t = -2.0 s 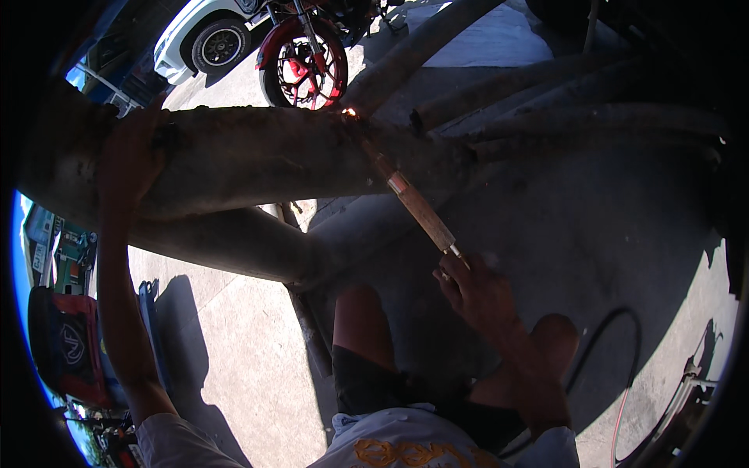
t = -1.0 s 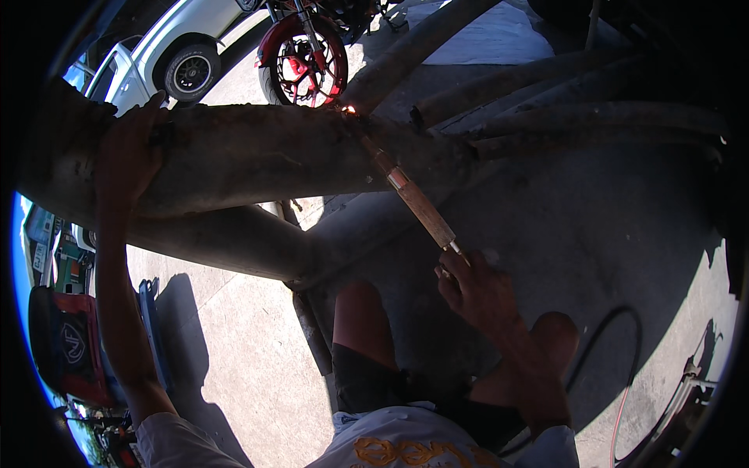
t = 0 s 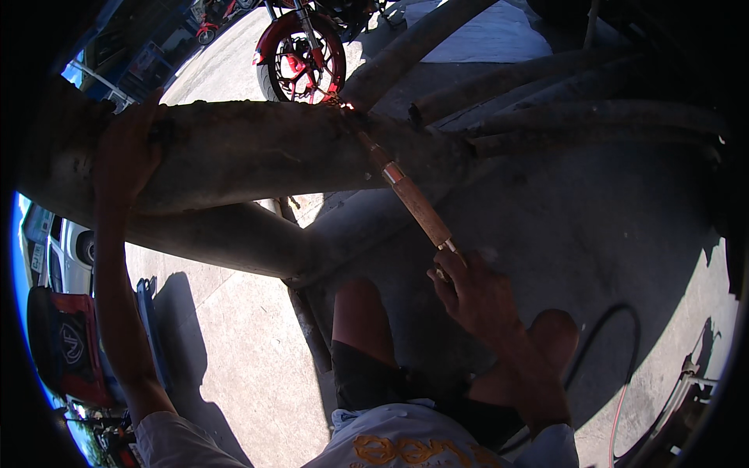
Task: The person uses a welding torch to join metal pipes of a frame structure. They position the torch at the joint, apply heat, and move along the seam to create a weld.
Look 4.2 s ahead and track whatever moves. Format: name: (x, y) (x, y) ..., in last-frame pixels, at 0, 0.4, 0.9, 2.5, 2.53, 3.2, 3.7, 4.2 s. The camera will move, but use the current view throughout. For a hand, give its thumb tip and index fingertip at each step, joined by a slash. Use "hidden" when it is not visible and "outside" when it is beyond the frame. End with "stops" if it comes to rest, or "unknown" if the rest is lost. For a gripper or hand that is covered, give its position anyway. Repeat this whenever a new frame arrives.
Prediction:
brass gas welding torch: (420, 207) (420, 206) (420, 207) (425, 220) (426, 218) (576, 253) (578, 277) (584, 291)
small black lighter: (161, 132) (162, 131) (160, 133) (183, 137) (186, 136) (207, 115) (207, 112) hidden
left hand: (145, 136)/(159, 90) (145, 136)/(159, 90) (146, 134)/(159, 90) (164, 146)/(169, 97) (166, 145)/(170, 96) (180, 128)/(182, 80) (179, 122)/(180, 84) (171, 116)/(173, 84)
right hand: (433, 277)/(439, 256) (433, 277)/(443, 257) (437, 280)/(439, 254) (438, 292)/(444, 267) (439, 293)/(445, 268) (523, 322)/(559, 295) (551, 308)/(562, 301) (553, 310)/(565, 305)

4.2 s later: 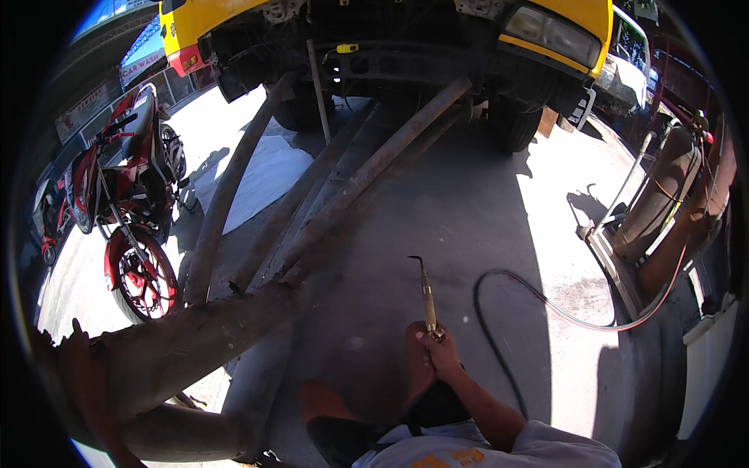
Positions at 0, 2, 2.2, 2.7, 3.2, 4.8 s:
brass gas welding torch: (428, 304) (422, 310) (428, 307) (411, 307) (403, 297) (478, 303)
left hand: (83, 353)/(73, 323) (91, 331)/(81, 297) (88, 352)/(77, 320) (91, 352)/(84, 322) (95, 350)/(86, 321) (178, 366)/(169, 334)
right hand: (418, 335)/(428, 323) (432, 329)/(420, 334) (439, 327)/(424, 333) (407, 334)/(415, 322) (404, 287)/(403, 302) (490, 316)/(491, 316)

